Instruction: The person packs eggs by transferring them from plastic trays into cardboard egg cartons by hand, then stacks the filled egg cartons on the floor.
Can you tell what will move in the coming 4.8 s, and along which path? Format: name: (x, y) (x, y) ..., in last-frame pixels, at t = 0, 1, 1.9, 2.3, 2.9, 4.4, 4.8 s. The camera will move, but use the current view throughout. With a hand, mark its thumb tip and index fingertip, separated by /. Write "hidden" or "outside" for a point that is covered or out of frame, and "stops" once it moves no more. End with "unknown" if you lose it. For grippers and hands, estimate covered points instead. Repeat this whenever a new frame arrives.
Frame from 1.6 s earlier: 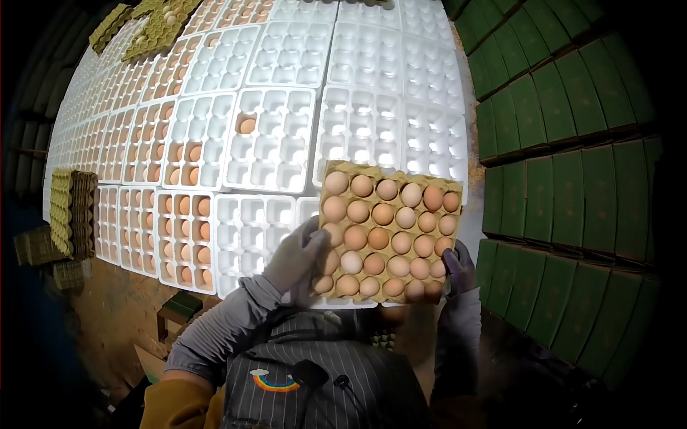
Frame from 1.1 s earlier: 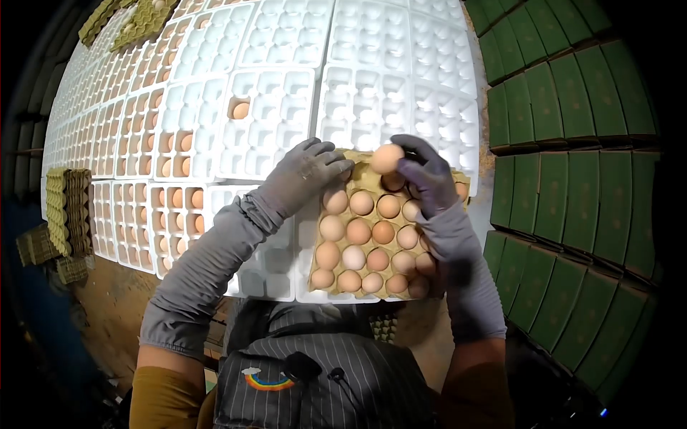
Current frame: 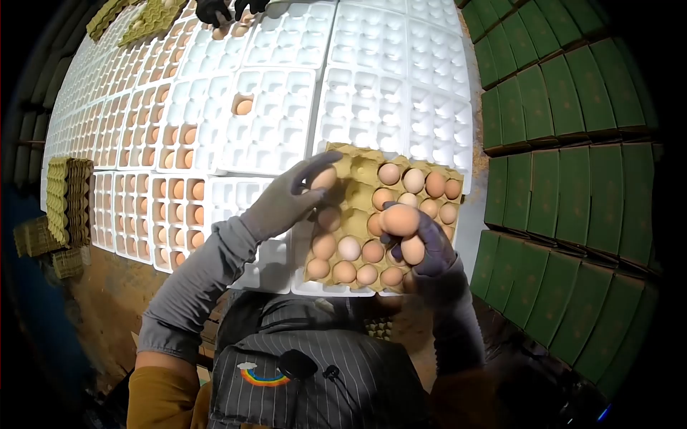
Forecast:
handful of brown eggs: (405, 231) (227, 144) (200, 149) stops
handful of brown eggs: (323, 180) (190, 146) (192, 123) (192, 123) (192, 123) (192, 123) hidden
handful of brown eggs: hidden hidden hidden (398, 171) (427, 174) (268, 154) (209, 82)
handful of brown eggs: hidden hidden hidden (374, 206) (390, 202) (205, 179) (182, 83)
left hand: (330, 200)/(340, 171) (185, 164)/(186, 145) (183, 84)/(184, 68) (368, 176)/(379, 159) (388, 208)/(390, 183) (194, 174)/(205, 173) (187, 87)/(188, 76)
right hand: (401, 222)/(386, 212) (213, 157)/(221, 138) (177, 180)/(175, 162) (281, 255)/(281, 242) (419, 179)/(420, 152) (285, 136)/(279, 146) (215, 82)/(224, 71)

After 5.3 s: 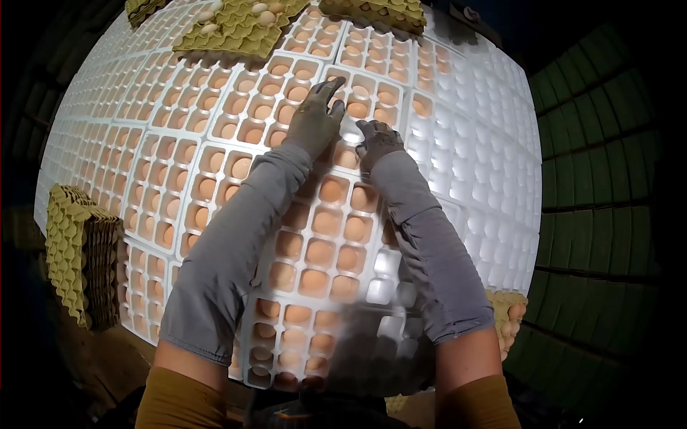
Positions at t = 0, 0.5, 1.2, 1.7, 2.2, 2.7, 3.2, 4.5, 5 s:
handful of brown eggs: (354, 156) (406, 182) hidden hidden hidden hidden hidden hidden hidden
handful of brown eggs: hidden (540, 317) (530, 314) (523, 328) (530, 341) (523, 331) (445, 232) stops
handful of brown eggs: hidden hidden (517, 302) (508, 324) (495, 321) (430, 268) (404, 206) (409, 226) (409, 226)
handful of brown eggs: hidden hidden hidden hidden hidden hidden hidden (462, 361) (482, 359)
handful of brown eggs: hidden hidden hidden hidden hidden hidden hidden (451, 357) (433, 374)
left hand: (340, 106)/(340, 83) (434, 243)/(445, 226) (530, 314)/(532, 302) (526, 336)/(524, 324) (504, 344)/(509, 333) (449, 295)/(451, 274) (419, 209)/(418, 189) (471, 375)/(468, 358) (450, 389)/(454, 373)
right hand: (361, 146)/(359, 125) (393, 368)/(388, 357) (525, 312)/(533, 303) (515, 332)/(519, 320) (526, 343)/(526, 333) (507, 344)/(523, 324) (442, 222)/(442, 212) (470, 373)/(473, 359) (487, 376)/(485, 360)

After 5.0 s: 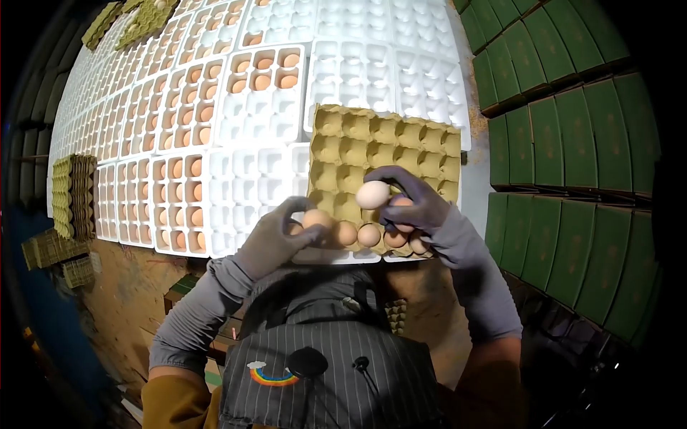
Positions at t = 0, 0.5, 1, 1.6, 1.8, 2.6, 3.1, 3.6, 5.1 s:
handful of brown eggs: (384, 202) (390, 228) (305, 138) (290, 105) (286, 101) (285, 115) stops
handful of brown eggs: (311, 223) (333, 228) (223, 116) (258, 105) (247, 106) stops
handful of brown eggs: hidden hidden hidden hidden hidden (430, 229) (432, 224) (445, 243) (269, 172)
handful of brown eggs: hidden hidden hidden hidden hidden hidden (370, 194) (384, 234) (248, 174)
left hand: (318, 235)/(317, 208) (328, 245)/(332, 220) (219, 123)/(209, 105) (238, 108)/(240, 90) (226, 129)/(230, 114) (359, 219)/(373, 200) (393, 196)/(394, 188) (403, 244)/(398, 223) (220, 179)/(213, 151)
right hand: (378, 216)/(370, 190) (385, 240)/(385, 221) (301, 128)/(292, 120) (278, 106)/(273, 89) (269, 117)/(261, 93) (439, 225)/(440, 208) (432, 222)/(438, 199) (441, 257)/(448, 227) (250, 187)/(239, 163)

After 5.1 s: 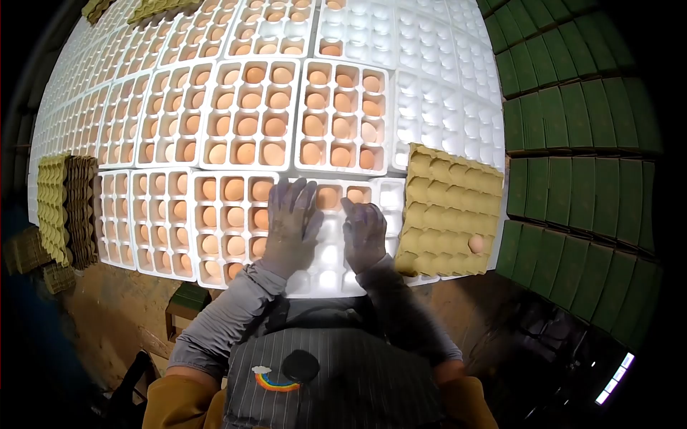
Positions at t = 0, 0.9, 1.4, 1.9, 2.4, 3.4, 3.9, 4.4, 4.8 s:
yellow cardboard egg tray: (451, 214) (451, 214) (451, 214) (451, 214) (461, 214) (492, 214) (25, 198) (48, 214) (48, 214)
pale brown egg: (476, 243) (493, 238) (504, 260) (173, 115) hidden hidden hidden hidden hidden
pale brown egg: hidden (342, 125) (351, 154) (193, 94) outside hidden hidden hidden hidden
left hand: (315, 214)/(314, 183) (351, 130)/(350, 125) (349, 164)/(336, 166) (174, 142)/(161, 121) (167, 137)/(148, 120) (268, 206)/(240, 144) (42, 268)/(32, 263) (43, 234)/(33, 237) (415, 355)/(439, 328)
right hand: (348, 224)/(346, 200) (479, 249)/(479, 238) (483, 259)/(469, 246) (187, 109)/(188, 104) outside (429, 271)/(445, 252) (172, 313)/(142, 294) (217, 321)/(201, 303) (351, 370)/(377, 362)

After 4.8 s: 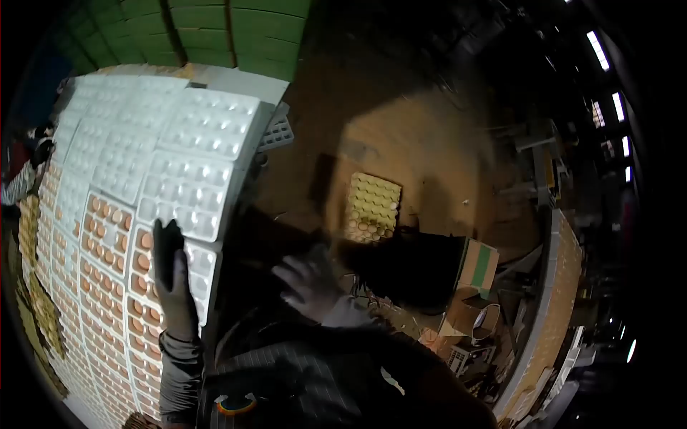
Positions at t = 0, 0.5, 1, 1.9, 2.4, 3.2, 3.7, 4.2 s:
yellow cardboard egg tray: (374, 206) (374, 206) (370, 213) (314, 162) (126, 377) (138, 382) stops
handful of brown eggs: hidden hidden hidden hidden (108, 311) (97, 372) (145, 385) (149, 393)
left hand: (174, 258)/(159, 225) (338, 204)/(338, 202) (342, 200)/(339, 203) (245, 178)/(270, 169) (133, 428)/(127, 409) outside outside outside
right hand: (285, 299)/(278, 270) (401, 225)/(399, 218) (394, 221)/(389, 224) (287, 167)/(279, 177) (116, 303)/(123, 307) (99, 366)/(90, 365) (153, 380)/(136, 375) (152, 384)/(148, 390)

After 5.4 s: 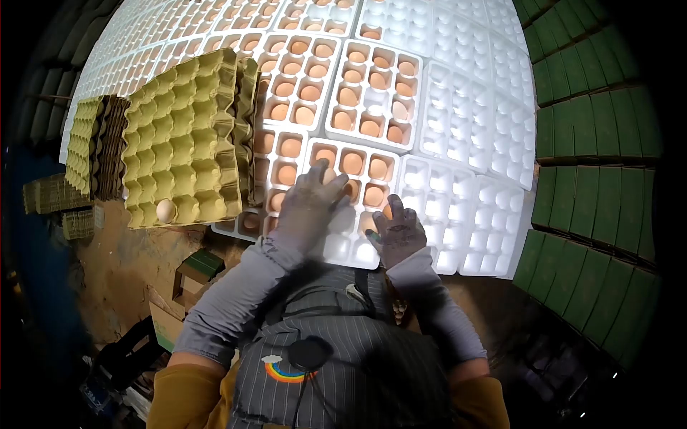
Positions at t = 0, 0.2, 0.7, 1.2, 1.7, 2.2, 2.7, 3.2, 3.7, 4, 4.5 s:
yellow cardboard egg tray: (182, 145) (182, 145) (182, 145) (183, 136) (88, 112) (91, 141) stops
handful of brown eggs: (378, 218) (347, 214) (335, 223) hidden hidden hidden hidden hidden hidden hidden hidden
handful of brown eggs: (336, 182) (320, 197) (314, 196) hidden hidden hidden hidden hidden hidden hidden hidden
pale brown egg: (165, 210) (165, 210) (165, 210) (161, 214) (155, 101) (185, 27) outside hidden hidden hidden hidden
handful of brown eggs: hidden hidden hidden hidden hidden (158, 93) (158, 93) (156, 102) (155, 83) (166, 108) (162, 132)
handful of brown eggs: hidden hidden hidden hidden hidden (171, 86) (171, 86) (162, 84) (174, 101) (162, 84) (159, 124)
left hand: (342, 206)/(341, 180) (322, 230)/(318, 203) (307, 248)/(302, 223) (117, 180)/(111, 165) (51, 176)/(48, 177) (69, 153)/(58, 146) (87, 142)/(85, 130) (132, 99)/(135, 81) (126, 79)/(137, 71) (144, 103)/(144, 96) (137, 134)/(143, 120)
right hand: (371, 233)/(377, 217) (346, 230)/(338, 212) (343, 248)/(335, 229) (161, 222)/(143, 202) (125, 97)/(154, 75) (172, 30)/(182, 23) outside (156, 85)/(155, 73) (161, 107)/(170, 97) (146, 92)/(155, 82) (155, 137)/(160, 117)

